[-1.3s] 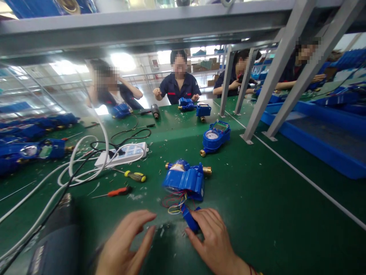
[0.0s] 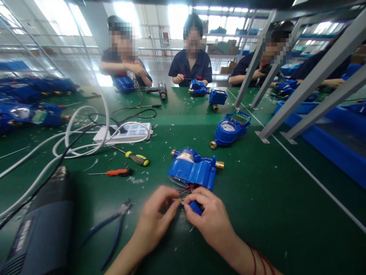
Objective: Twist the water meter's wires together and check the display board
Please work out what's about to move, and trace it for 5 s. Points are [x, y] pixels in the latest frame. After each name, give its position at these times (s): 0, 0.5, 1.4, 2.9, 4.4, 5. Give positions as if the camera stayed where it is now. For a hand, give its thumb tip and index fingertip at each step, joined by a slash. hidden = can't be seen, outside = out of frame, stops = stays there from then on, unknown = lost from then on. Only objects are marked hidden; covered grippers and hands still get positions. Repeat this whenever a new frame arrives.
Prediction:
left hand: [177, 202]/[179, 199] [178, 206]/[182, 201] [176, 204]/[180, 204] [179, 209]/[180, 212] [176, 210]/[182, 207] [178, 206]/[179, 214]

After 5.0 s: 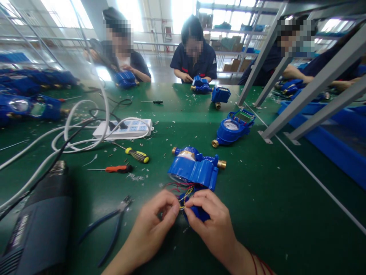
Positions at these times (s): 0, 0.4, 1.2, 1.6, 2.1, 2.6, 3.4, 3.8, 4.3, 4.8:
blue display board module with wires: [197, 212] [197, 214] [193, 213] [193, 214] [192, 218] stops
left hand: [179, 206]/[179, 213] [179, 208]/[180, 211] [177, 211]/[179, 215] [178, 213]/[181, 212] [175, 212]/[182, 213] [174, 214]/[184, 215] [175, 215]/[184, 215] [173, 216]/[182, 216] [174, 212]/[180, 212] [171, 205]/[174, 209]
right hand: [189, 208]/[187, 206] [189, 208]/[186, 209] [188, 210]/[184, 211] [190, 209]/[185, 215] [190, 210]/[185, 212] [190, 215]/[185, 219] [192, 213]/[187, 215] [195, 208]/[190, 211] [198, 211]/[193, 214] [202, 206]/[200, 209]

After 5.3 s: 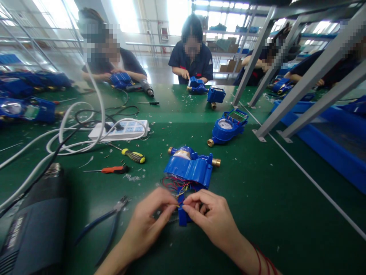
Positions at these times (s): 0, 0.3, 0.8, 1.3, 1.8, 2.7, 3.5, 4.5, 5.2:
right hand: [186, 208]/[184, 208] [183, 210]/[180, 209] [182, 211]/[179, 208] [185, 211]/[179, 213] [191, 201]/[186, 204] [181, 206]/[178, 206] [184, 208]/[179, 210] [184, 212]/[176, 214] [183, 210]/[180, 212]

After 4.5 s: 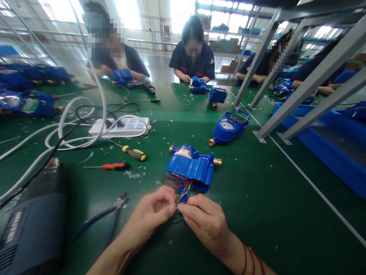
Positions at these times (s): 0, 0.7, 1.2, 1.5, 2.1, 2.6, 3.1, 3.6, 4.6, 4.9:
left hand: [176, 205]/[172, 210] [172, 208]/[178, 208] [172, 209]/[178, 210] [170, 212]/[182, 212] [169, 214]/[181, 211] [171, 218]/[182, 214] [169, 219]/[182, 214] [167, 217]/[181, 211] [172, 197]/[173, 199] [182, 206]/[178, 195]
right hand: [186, 210]/[178, 212] [185, 208]/[182, 210] [186, 208]/[183, 210] [185, 211]/[183, 215] [185, 209]/[183, 214] [187, 211]/[185, 215] [190, 212]/[187, 215] [198, 201]/[192, 207] [190, 209]/[186, 199] [185, 218]/[181, 195]

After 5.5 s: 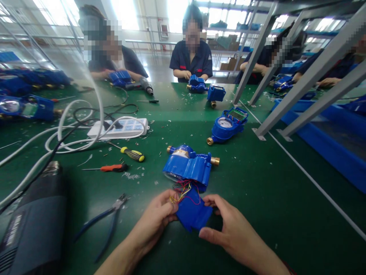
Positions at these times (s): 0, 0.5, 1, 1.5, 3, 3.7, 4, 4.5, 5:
blue display board module with wires: [193, 211] [203, 213] [204, 209] [204, 210] [203, 213] [196, 212] [195, 213] [195, 215] [204, 200]
blue water meter body with brass fittings: [188, 166] [188, 166] [188, 166] [188, 166] [188, 166] [188, 166] [188, 166] [188, 166] [197, 156]
left hand: [181, 205]/[179, 202] [191, 199]/[187, 207] [184, 197]/[183, 192] [179, 195]/[180, 193] [187, 202]/[193, 196] [163, 185]/[166, 182] [160, 189]/[162, 183] [167, 182]/[170, 165] [187, 167]/[187, 151]
right hand: [200, 231]/[203, 202] [203, 231]/[210, 211] [204, 222]/[210, 204] [207, 216]/[210, 205] [222, 207]/[209, 203] [209, 204]/[196, 204] [207, 207]/[197, 203] [206, 209]/[194, 203] [215, 194]/[205, 192]

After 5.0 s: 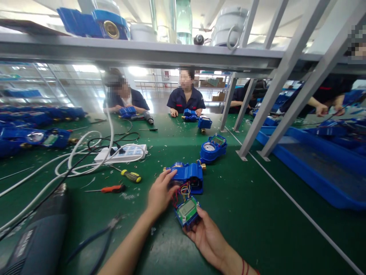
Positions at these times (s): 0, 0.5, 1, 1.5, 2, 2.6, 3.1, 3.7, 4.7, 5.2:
blue display board module with wires: [188, 212] [183, 201] [181, 198] [180, 199] [182, 201] [183, 202] [182, 201] [183, 202] [185, 199] [187, 201]
left hand: [176, 184]/[176, 171] [166, 190]/[168, 193] [171, 196]/[173, 191] [169, 196]/[172, 192] [172, 196]/[177, 192] [171, 196]/[175, 196] [171, 196]/[172, 197] [175, 200]/[173, 197] [174, 198]/[177, 195] [178, 201]/[180, 197]
right hand: [198, 207]/[190, 206] [190, 206]/[186, 195] [187, 204]/[183, 191] [186, 203]/[180, 193] [185, 208]/[182, 197] [188, 204]/[183, 196] [192, 199]/[182, 201] [193, 198]/[182, 200] [194, 201]/[189, 194] [191, 207]/[189, 197]

